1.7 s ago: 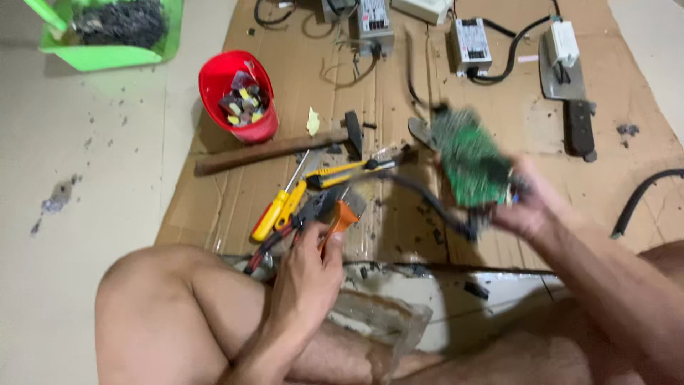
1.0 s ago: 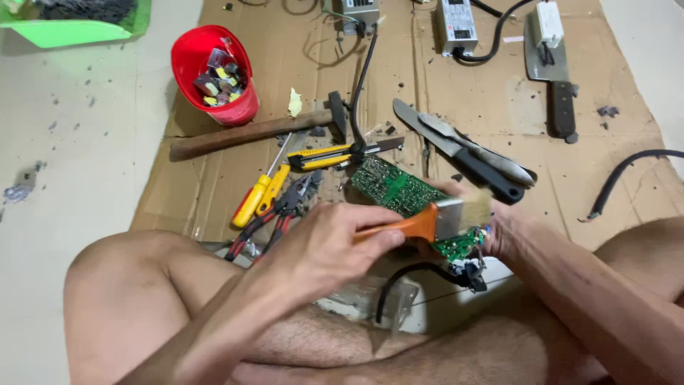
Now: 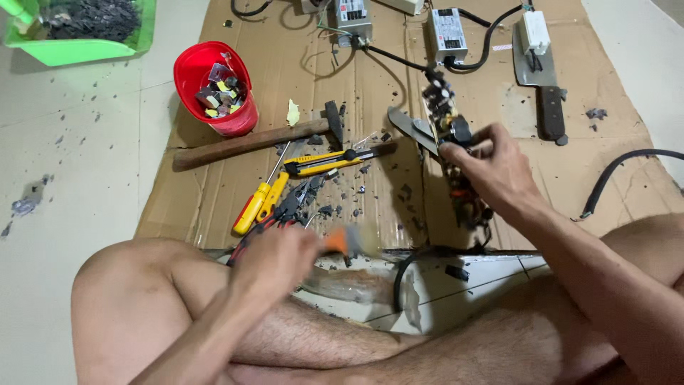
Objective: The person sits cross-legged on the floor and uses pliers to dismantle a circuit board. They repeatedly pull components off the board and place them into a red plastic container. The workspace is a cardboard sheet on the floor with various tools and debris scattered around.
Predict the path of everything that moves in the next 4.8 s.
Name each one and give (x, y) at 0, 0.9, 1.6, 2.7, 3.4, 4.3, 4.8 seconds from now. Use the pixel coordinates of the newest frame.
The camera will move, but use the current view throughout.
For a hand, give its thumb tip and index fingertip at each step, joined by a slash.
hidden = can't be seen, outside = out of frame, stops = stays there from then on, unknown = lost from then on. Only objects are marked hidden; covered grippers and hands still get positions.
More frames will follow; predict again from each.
circuit board with black cables: (454, 150) (420, 198) (424, 184) (420, 180) (427, 186) (423, 186) (422, 184)
orange-handled paintbrush: (340, 241) (350, 187) (401, 210) (401, 211) (405, 198) (370, 236) (333, 196)
left hand: (321, 259)/(325, 259) (341, 205)/(332, 218) (386, 231)/(389, 235) (349, 221)/(358, 215) (358, 200)/(372, 205) (360, 252)/(365, 263) (325, 217)/(329, 211)
right hand: (434, 149)/(465, 148) (438, 186)/(442, 176) (441, 224)/(469, 183) (447, 202)/(460, 179) (444, 203)/(457, 184) (456, 190)/(467, 178) (457, 193)/(470, 185)

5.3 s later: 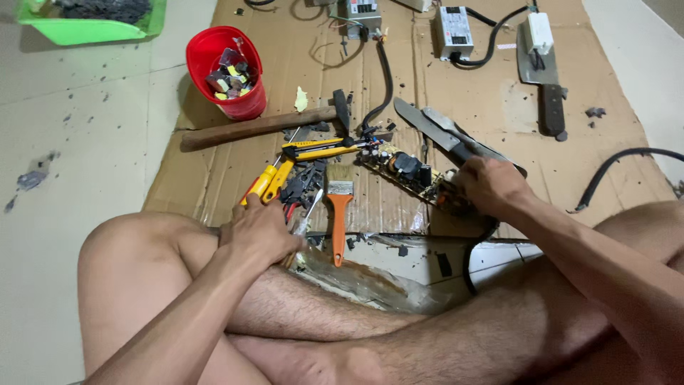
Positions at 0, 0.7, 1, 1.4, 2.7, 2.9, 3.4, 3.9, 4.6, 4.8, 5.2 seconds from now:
circuit board with black cables: (415, 176) (418, 169) (414, 179) (411, 180) (401, 182) (402, 180) (404, 183) (398, 185) (396, 182) stops
red and black pliers: (283, 205) (283, 206) (285, 202) (289, 183) (378, 191) (379, 196) (387, 208) (388, 213) (379, 236) (383, 226) (387, 225)
left hand: (295, 235)/(275, 212) (284, 220)/(274, 216) (285, 229)/(273, 213) (292, 217)/(271, 198) (359, 223)/(358, 209) (360, 234)/(360, 218) (372, 227)/(367, 212) (373, 241)/(360, 212) (395, 228)/(388, 240) (396, 218)/(400, 238) (397, 217)/(406, 235)
right hand: (455, 181)/(459, 176) (446, 161)/(446, 175) (444, 175)/(448, 179) (441, 187)/(448, 179) (426, 206)/(437, 192) (423, 182)/(414, 164) (430, 185)/(414, 178) (422, 235)/(446, 206) (423, 235)/(441, 201) (419, 226)/(445, 198) (418, 214)/(443, 194)

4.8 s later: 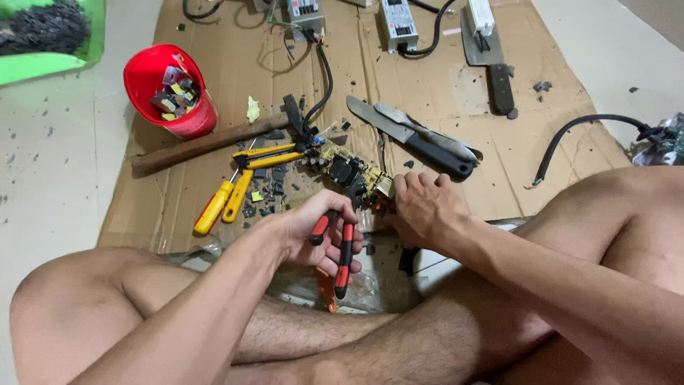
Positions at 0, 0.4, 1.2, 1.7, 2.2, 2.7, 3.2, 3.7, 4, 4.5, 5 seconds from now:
circuit board with black cables: (358, 180) (357, 180) (358, 180) (363, 180) (357, 186) (359, 188) (357, 184) (358, 186) (360, 188) (372, 186) (373, 187)
red and black pliers: (340, 232) (345, 231) (350, 235) (349, 216) (351, 224) (333, 233) (170, 101) (228, 179) (275, 214) (276, 202) (297, 207)
left hand: (353, 222)/(362, 241) (356, 221)/(368, 237) (361, 225)/(377, 238) (352, 245)/(329, 209) (376, 230)/(347, 246) (348, 220)/(360, 236) (174, 98)/(197, 113) (232, 152)/(230, 161) (290, 221)/(287, 224) (262, 219)/(248, 188) (298, 227)/(285, 217)
right hand: (386, 225)/(408, 193) (382, 213)/(405, 190) (388, 215)/(404, 189) (389, 214)/(404, 187) (386, 218)/(401, 190) (385, 218)/(401, 188) (385, 217)/(400, 186) (386, 218)/(400, 190) (378, 224)/(404, 194) (396, 217)/(403, 178) (393, 218)/(403, 180)

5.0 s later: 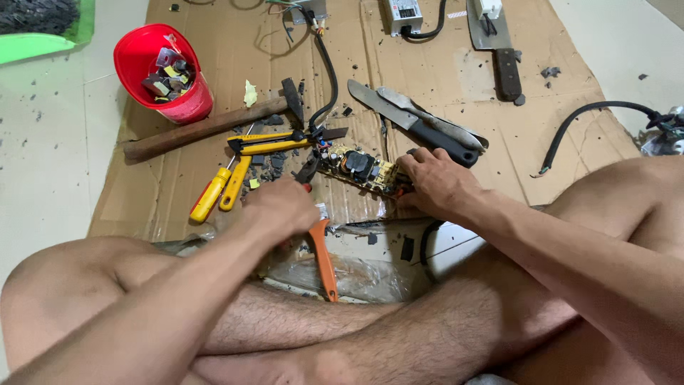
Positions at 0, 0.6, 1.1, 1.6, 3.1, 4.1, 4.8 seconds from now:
red and black pliers: (297, 192) (277, 197) (175, 90) (244, 180) (228, 133) (191, 107) (186, 222)
red plastic container: (161, 74) (161, 74) (161, 74) (161, 74) (161, 74) (157, 72) (158, 137)
left hand: (298, 213)/(285, 203) (283, 199)/(299, 199) (181, 86)/(198, 99) (261, 183)/(256, 192) (234, 133)/(257, 136) (190, 129)/(182, 132) (165, 235)/(166, 238)
right hand: (395, 205)/(406, 166) (397, 206)/(404, 167) (399, 205)/(404, 164) (407, 209)/(410, 172) (406, 210)/(408, 176) (408, 212)/(407, 176) (400, 218)/(404, 175)

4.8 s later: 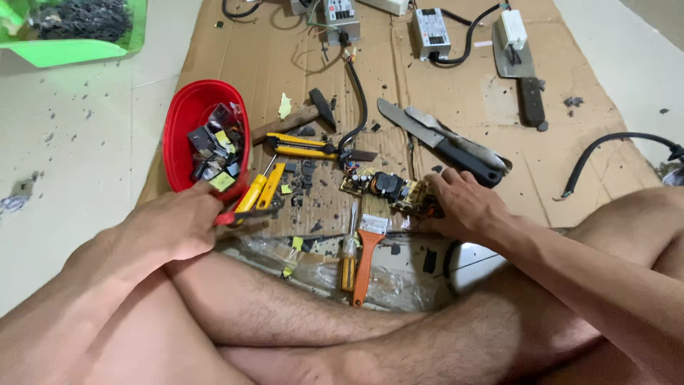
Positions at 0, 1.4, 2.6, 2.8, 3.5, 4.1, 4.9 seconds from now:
red and black pliers: (224, 218) (311, 181) (312, 213) (305, 199) (319, 173) (314, 185) (334, 203)
left hand: (206, 228)/(205, 232) (330, 190)/(318, 173) (305, 233)/(292, 208) (299, 222)/(294, 200) (308, 194)/(328, 164) (317, 193)/(318, 175) (322, 226)/(328, 227)
right hand: (423, 230)/(428, 189) (424, 224)/(433, 192) (423, 224)/(432, 192) (422, 223)/(432, 190) (424, 221)/(433, 192) (426, 223)/(436, 193) (425, 214)/(431, 187)

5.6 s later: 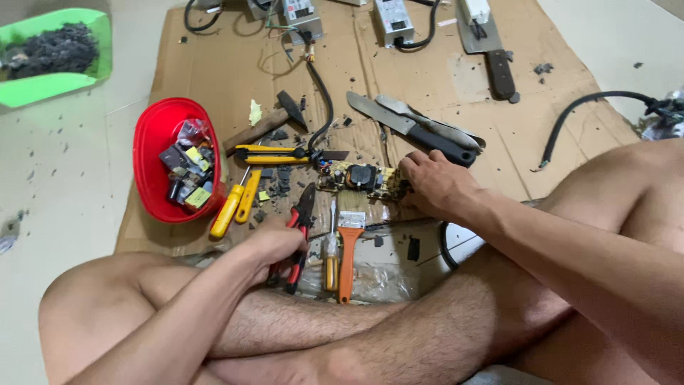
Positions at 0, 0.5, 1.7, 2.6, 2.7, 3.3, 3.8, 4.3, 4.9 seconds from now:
red and black pliers: (296, 229) (294, 219) (293, 169) (296, 225) (297, 225) (316, 228) (307, 219) (306, 222) (311, 216)
left hand: (298, 248)/(302, 240) (307, 224)/(316, 218) (286, 185)/(283, 176) (314, 230)/(313, 237) (315, 222)/(315, 232) (313, 208)/(315, 213) (307, 267)/(303, 259) (318, 236)/(311, 242) (303, 192)/(313, 209)
right hand: (404, 203)/(408, 172) (403, 201)/(407, 170) (401, 204)/(408, 173) (397, 202)/(405, 172) (400, 200)/(407, 171) (400, 200)/(408, 173) (399, 200)/(406, 172) (399, 200)/(405, 171) (330, 180)/(320, 226)

